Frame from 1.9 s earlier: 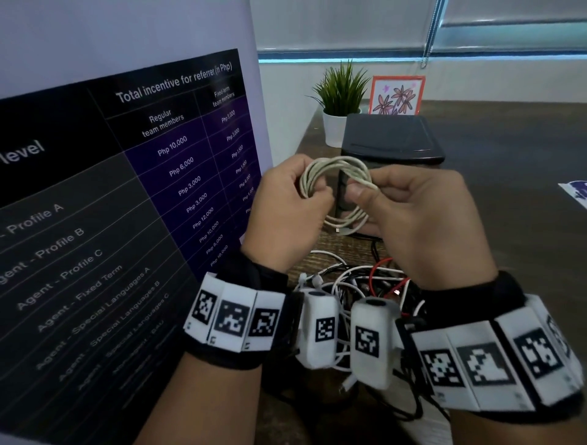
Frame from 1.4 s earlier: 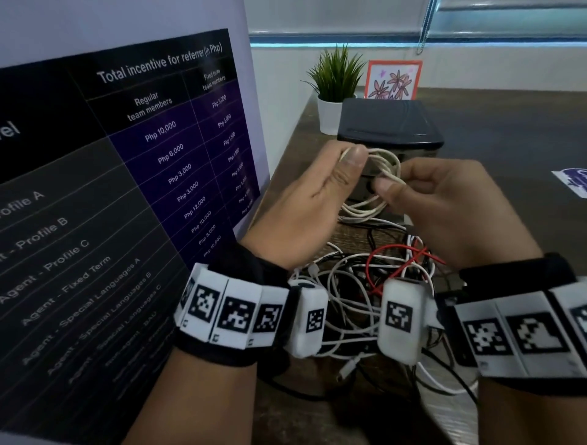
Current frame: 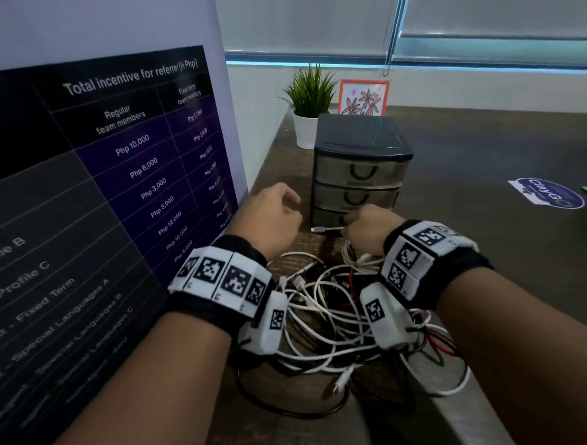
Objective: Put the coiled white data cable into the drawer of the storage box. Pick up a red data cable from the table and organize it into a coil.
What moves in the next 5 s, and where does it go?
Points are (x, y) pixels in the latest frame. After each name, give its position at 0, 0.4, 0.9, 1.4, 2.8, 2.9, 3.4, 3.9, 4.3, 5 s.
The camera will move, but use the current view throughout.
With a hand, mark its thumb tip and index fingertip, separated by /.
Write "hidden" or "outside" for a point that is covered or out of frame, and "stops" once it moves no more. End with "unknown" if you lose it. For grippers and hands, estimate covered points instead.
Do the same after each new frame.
coiled white data cable: (359, 258) (354, 262) (378, 294) (361, 216) (333, 228) (342, 228) stops
translucent plastic drawer: (338, 221) (342, 220) (348, 237) (353, 249) stops
left hand: (298, 208)/(304, 200) (311, 254)/(300, 253) (303, 251)/(302, 253) (359, 328)/(357, 292) (350, 348)/(344, 301) (350, 348)/(344, 301) (345, 350)/(341, 303) (320, 322)/(318, 318) (333, 263)/(340, 266) (345, 247)/(344, 254)
right hand: (346, 229)/(345, 235) (344, 236)/(347, 243) (355, 259)/(366, 272) (376, 190)/(371, 190) (339, 235)/(340, 230) (342, 230)/(341, 223) (361, 179)/(345, 183) (359, 318)/(357, 294) (343, 237)/(350, 254) (350, 247)/(356, 263)

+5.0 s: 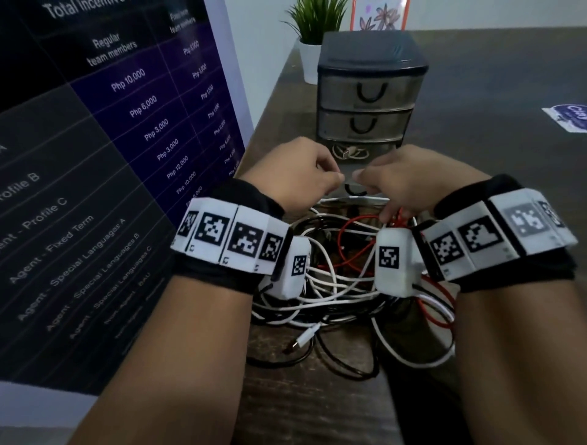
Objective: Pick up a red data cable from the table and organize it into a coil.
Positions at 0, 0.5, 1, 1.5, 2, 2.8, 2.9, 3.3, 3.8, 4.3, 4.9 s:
red data cable: (362, 239) (377, 229) (390, 202) (390, 202) (393, 134) (375, 104) (374, 102) (395, 78) (382, 86) (416, 54) (415, 47)
tangle of white and black cables: (339, 275) (339, 275) (352, 254) (352, 259) (358, 266) (339, 250) (339, 250) (339, 250) (339, 250) (352, 254) (348, 236)
left hand: (346, 172)/(345, 179) (359, 193)/(350, 198) (314, 106)/(328, 126) (350, 143)/(343, 108) (349, 166)/(373, 180) (293, 124)/(317, 144) (288, 126)/(313, 145) (365, 108)/(365, 93) (306, 128)/(295, 137) (388, 221)/(391, 194) (336, 134)/(340, 155)
right hand: (352, 172)/(359, 191) (361, 165)/(350, 173) (388, 137)/(386, 125) (399, 152)/(400, 150) (374, 145)/(381, 120) (395, 109)/(428, 143) (415, 117)/(430, 102) (414, 103)/(432, 92) (446, 61)/(452, 92) outside/(496, 48) (483, 37)/(474, 78)

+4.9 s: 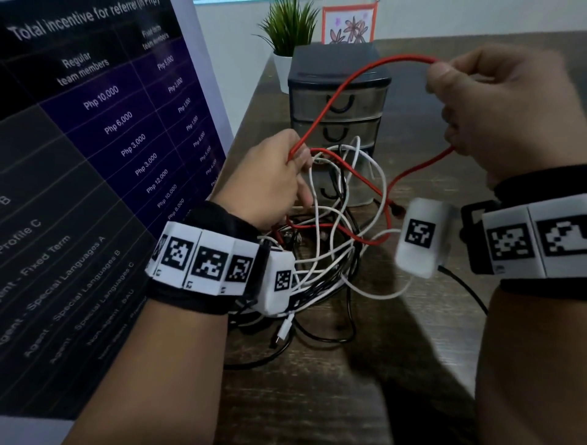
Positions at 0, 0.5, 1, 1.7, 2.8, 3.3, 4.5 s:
red data cable: (358, 73) (327, 0) (321, 84) (313, 94) (327, 96) (382, 105) (353, 136)
tangle of white and black cables: (321, 243) (314, 225) (312, 242) stops
left hand: (306, 146)/(311, 166) (262, 100)/(277, 119) (278, 93)/(286, 115) (254, 150)/(278, 140) (242, 165)/(272, 144) (367, 254)/(361, 216) (336, 122)/(323, 155)
right hand: (428, 57)/(426, 93) (379, 137)/(381, 155) (345, 157)/(354, 171) (382, 148)/(372, 153) (406, 122)/(421, 131) (459, 70)/(468, 74) (351, 155)/(356, 137)

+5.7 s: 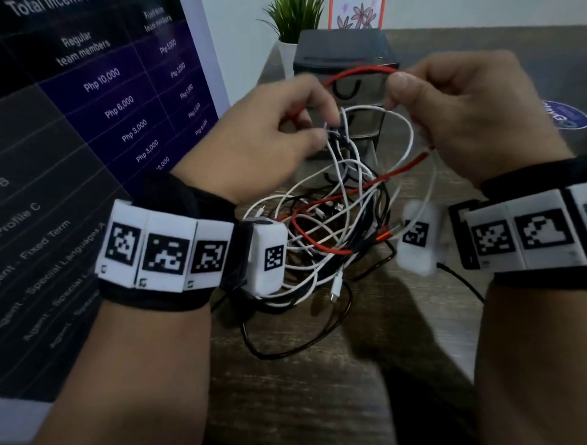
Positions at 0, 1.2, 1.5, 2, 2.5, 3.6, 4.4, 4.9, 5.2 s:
red data cable: (360, 70) (373, 59) (366, 12) (360, 62) (369, 49) (385, 63) (429, 0) (431, 65) (422, 61)
tangle of white and black cables: (326, 225) (344, 234) (347, 229) (346, 222) (336, 212) (343, 215) (336, 206) stops
left hand: (324, 131)/(337, 120) (400, 237)/(370, 202) (417, 145)/(382, 120) (338, 203)/(358, 189) (305, 179)/(337, 158) (362, 177)/(354, 188) (342, 173)/(320, 202) (332, 181)/(319, 201) (337, 177)/(334, 196)
right hand: (390, 67)/(384, 102) (402, 66)/(407, 117) (401, 44)/(394, 102) (407, 36)/(397, 97) (382, 144)/(387, 138) (362, 137)/(362, 155) (475, 25)/(466, 49) (369, 127)/(373, 130) (348, 152)/(352, 159)

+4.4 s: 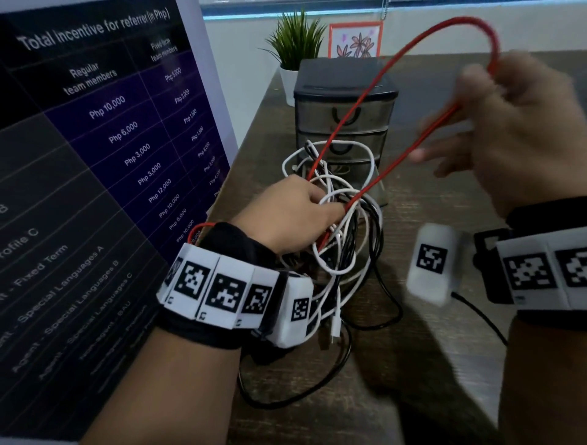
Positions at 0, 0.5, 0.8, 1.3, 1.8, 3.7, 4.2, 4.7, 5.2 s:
red data cable: (427, 37) (431, 97) (422, 93) (440, 87) (414, 73) (354, 54) (317, 101) (302, 104) (315, 103)
tangle of white and black cables: (338, 234) (337, 238) (335, 236) (334, 239) (319, 255) (319, 255) (311, 265) (311, 301) (303, 311)
left hand: (343, 200)/(321, 230) (334, 209)/(320, 228) (338, 205)/(335, 223) (329, 206)/(319, 220) (353, 167)/(327, 186) (271, 96)/(265, 154) (278, 86)/(265, 150) (271, 85)/(260, 145) (283, 92)/(273, 150)
right hand: (473, 59)/(466, 82) (370, 156)/(373, 159) (349, 181)/(353, 188) (406, 107)/(405, 125) (433, 126)/(449, 113) (449, 64)/(454, 107) (325, 204)/(338, 184) (346, 225)/(361, 238) (315, 196)/(327, 221)

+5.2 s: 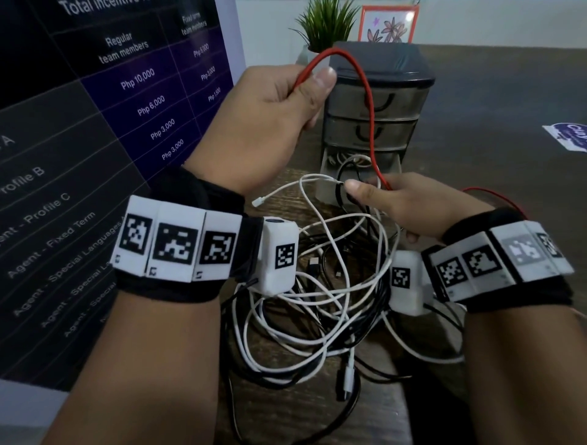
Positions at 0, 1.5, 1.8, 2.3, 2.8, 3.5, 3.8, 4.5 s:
red data cable: (364, 81) (366, 96) (313, 61) (302, 78) (354, 100) (287, 57) (361, 83) (257, 41)
left hand: (332, 68)/(317, 126) (359, 75)/(354, 141) (334, 54)/(350, 102) (323, 73)/(331, 111) (363, 44)/(323, 153) (329, 66)/(327, 97) (354, 48)/(335, 167) (308, 58)/(309, 75)
right hand: (346, 178)/(352, 205) (350, 91)/(345, 133) (324, 144)/(332, 179) (308, 179)/(329, 211) (375, 67)/(385, 65) (314, 158)/(336, 190) (368, 57)/(365, 86) (304, 150)/(320, 190)

